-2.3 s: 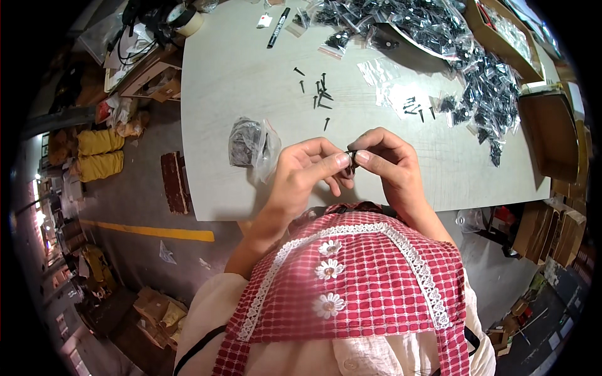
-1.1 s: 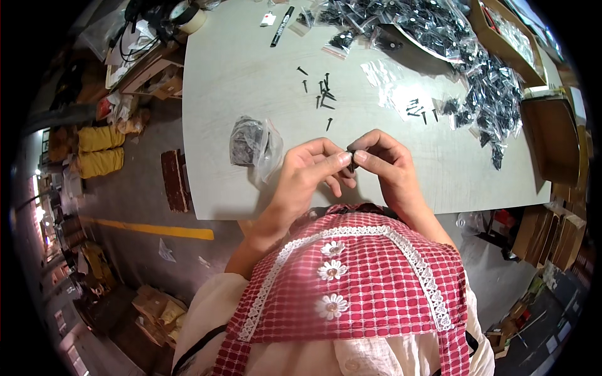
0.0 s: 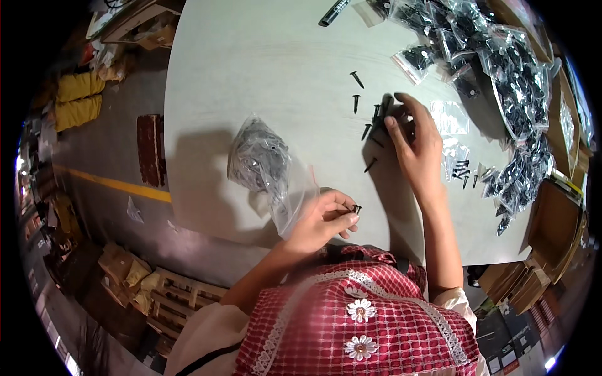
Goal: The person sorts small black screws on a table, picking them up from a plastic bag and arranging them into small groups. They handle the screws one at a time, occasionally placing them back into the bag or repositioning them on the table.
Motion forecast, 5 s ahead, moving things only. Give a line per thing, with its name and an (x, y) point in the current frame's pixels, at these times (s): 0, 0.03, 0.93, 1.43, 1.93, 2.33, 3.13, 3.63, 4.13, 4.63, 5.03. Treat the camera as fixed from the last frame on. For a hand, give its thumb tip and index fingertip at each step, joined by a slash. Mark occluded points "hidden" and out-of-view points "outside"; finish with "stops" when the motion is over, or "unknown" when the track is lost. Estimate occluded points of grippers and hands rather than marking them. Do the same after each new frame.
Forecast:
clear zip bag of black screws: (268, 169) (268, 169) (268, 169) (275, 168) (276, 154) (281, 155) (269, 158) (274, 164) stops
pair of black screws: (357, 210) (356, 209) (336, 218) (283, 217) hidden hidden (223, 175) (209, 186) (259, 210) (314, 213) (332, 213)
handful of black screws: hidden hidden hidden hidden hidden hidden hidden (299, 191) (347, 187) stops
left hand: (356, 218)/(357, 208) (356, 217)/(357, 207) (338, 220)/(341, 209) (281, 220)/(282, 215) (241, 207)/(242, 199) (236, 171)/(235, 163) (222, 175)/(224, 168) (210, 185)/(212, 177) (264, 211)/(262, 202) (318, 218)/(318, 208) (335, 220)/(328, 211)
right hand: (389, 120)/(398, 100) (389, 115)/(397, 95) (362, 203)/(355, 187) (314, 197)/(310, 181) (300, 157)/(305, 131) (287, 172)/(295, 134) (279, 175)/(288, 146) (300, 179)/(303, 157) (368, 191)/(371, 174) (411, 233)/(409, 222) (412, 233)/(410, 222)

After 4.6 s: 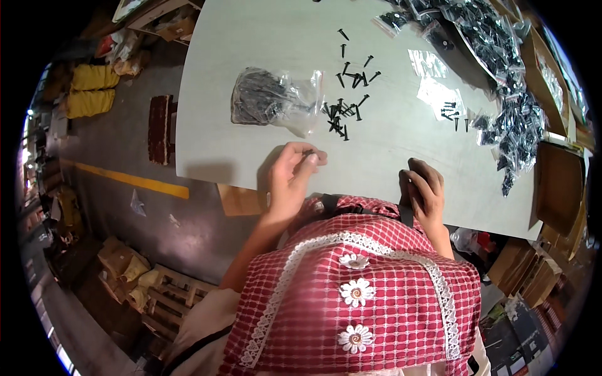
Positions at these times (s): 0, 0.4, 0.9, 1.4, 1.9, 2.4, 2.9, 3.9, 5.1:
pair of black screws: (310, 153) (330, 155) (325, 149) (338, 147) (388, 147) (400, 146) (411, 152) (415, 157) (408, 119)
black screw: hidden hidden hidden hidden (397, 149) (405, 150) (422, 157) (417, 163) (422, 131)
left hand: (314, 157)/(315, 150) (332, 162)/(325, 154) (328, 156)/(328, 145) (333, 153)/(334, 148) (379, 153)/(378, 150) (390, 151)/(389, 148) (398, 158)/(399, 154) (403, 162)/(399, 159) (397, 128)/(380, 109)
right hand: (412, 187)/(407, 172) (413, 188)/(409, 172) (366, 130)/(379, 117) (378, 142)/(380, 135) (391, 152)/(390, 130) (400, 150)/(397, 139) (421, 154)/(410, 140) (415, 156)/(405, 147) (459, 188)/(468, 176)

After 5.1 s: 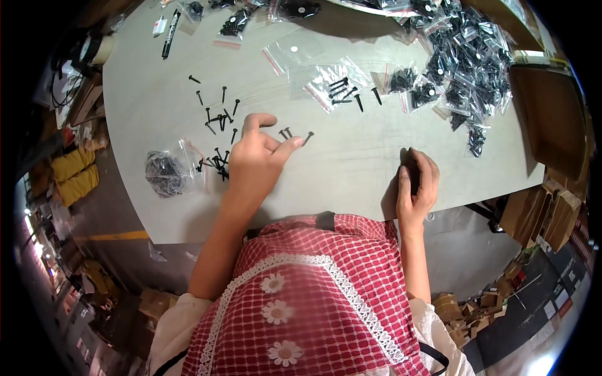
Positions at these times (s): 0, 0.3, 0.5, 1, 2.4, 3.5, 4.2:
left hand: (293, 139)/(271, 125) (260, 169)/(254, 158) (267, 177)/(257, 163) (308, 160)/(275, 127) (301, 146)/(318, 127) (306, 149)/(301, 113) (290, 145)/(292, 119)

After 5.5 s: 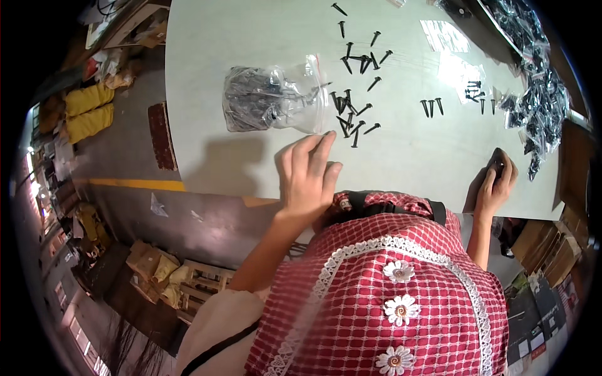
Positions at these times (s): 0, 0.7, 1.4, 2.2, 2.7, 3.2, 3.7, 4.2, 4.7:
small empty clear zip bag: (444, 36) (444, 36) (444, 36) (444, 36) (444, 36) (448, 43) (456, 98) (453, 178) (449, 181)
left hand: (334, 166)/(333, 136) (335, 168)/(343, 143) (330, 175)/(359, 153) (332, 169)/(348, 157) (324, 162)/(339, 148) (318, 158)/(332, 146) (314, 149)/(322, 127) (431, 160)/(439, 108) (426, 169)/(447, 124)
right hand: (495, 168)/(502, 151) (495, 167)/(502, 151) (495, 166)/(501, 151) (489, 165)/(496, 149) (463, 92)/(472, 72) (431, 72)/(438, 51) (402, 38)/(410, 35) (448, 177)/(444, 165) (433, 183)/(431, 162)

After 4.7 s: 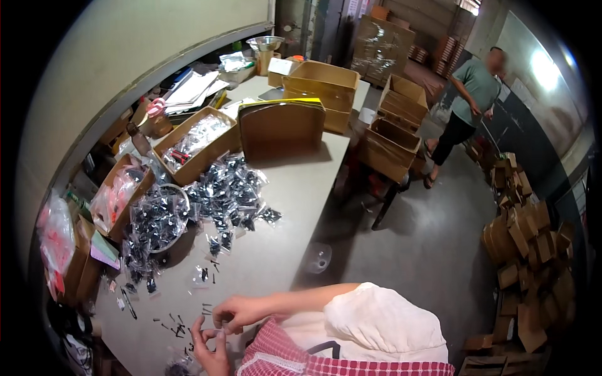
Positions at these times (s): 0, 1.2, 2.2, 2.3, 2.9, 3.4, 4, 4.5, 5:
small empty clear zip bag: (219, 331) (213, 323) (244, 322) (247, 322) (250, 334) (244, 337) (233, 341) (231, 341) (224, 345)
left hand: (222, 335)/(200, 318) (210, 322)/(215, 329) (233, 342)/(222, 336) (240, 349)/(213, 343) (223, 346)/(202, 345) (250, 330)/(249, 330) (240, 332)/(241, 330) (238, 332)/(237, 331) (229, 341)/(230, 341)
right hand: (229, 334)/(222, 329) (220, 330)/(223, 322) (243, 331)/(244, 327) (258, 319)/(260, 319) (256, 312)/(260, 312) (257, 329)/(258, 326) (247, 334)/(240, 326) (243, 329)/(242, 327) (236, 332)/(225, 328)

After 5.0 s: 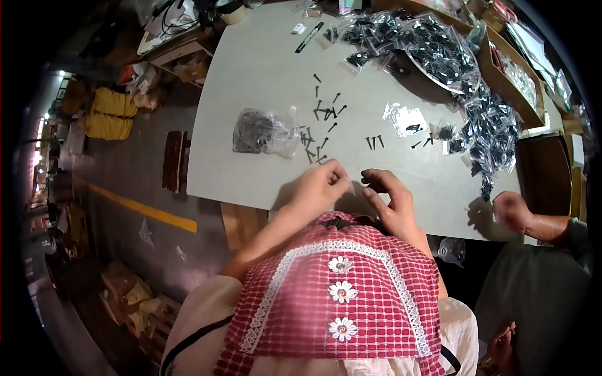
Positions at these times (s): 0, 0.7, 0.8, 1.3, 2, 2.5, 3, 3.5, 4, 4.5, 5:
small empty clear zip bag: (351, 185) (360, 187) (360, 187) (353, 183) (354, 197) (355, 197) (353, 200) (345, 206) (352, 192) (349, 178) hidden
left hand: (347, 181)/(344, 181) (357, 185)/(357, 186) (356, 185)/(357, 185) (344, 174)/(343, 175) (352, 192)/(350, 189) (353, 195)/(349, 191) (352, 194)/(350, 190) (341, 191)/(338, 193) (351, 172)/(356, 176) (315, 160)/(305, 136) (336, 198)/(342, 187)
right hand: (367, 191)/(367, 175) (365, 196)/(365, 183) (365, 197)/(365, 183) (360, 197)/(360, 177) (357, 200)/(355, 186) (356, 197)/(359, 191) (356, 196)/(360, 197) (357, 212)/(354, 201) (367, 200)/(363, 189) (369, 208)/(358, 187) (337, 224)/(329, 210)

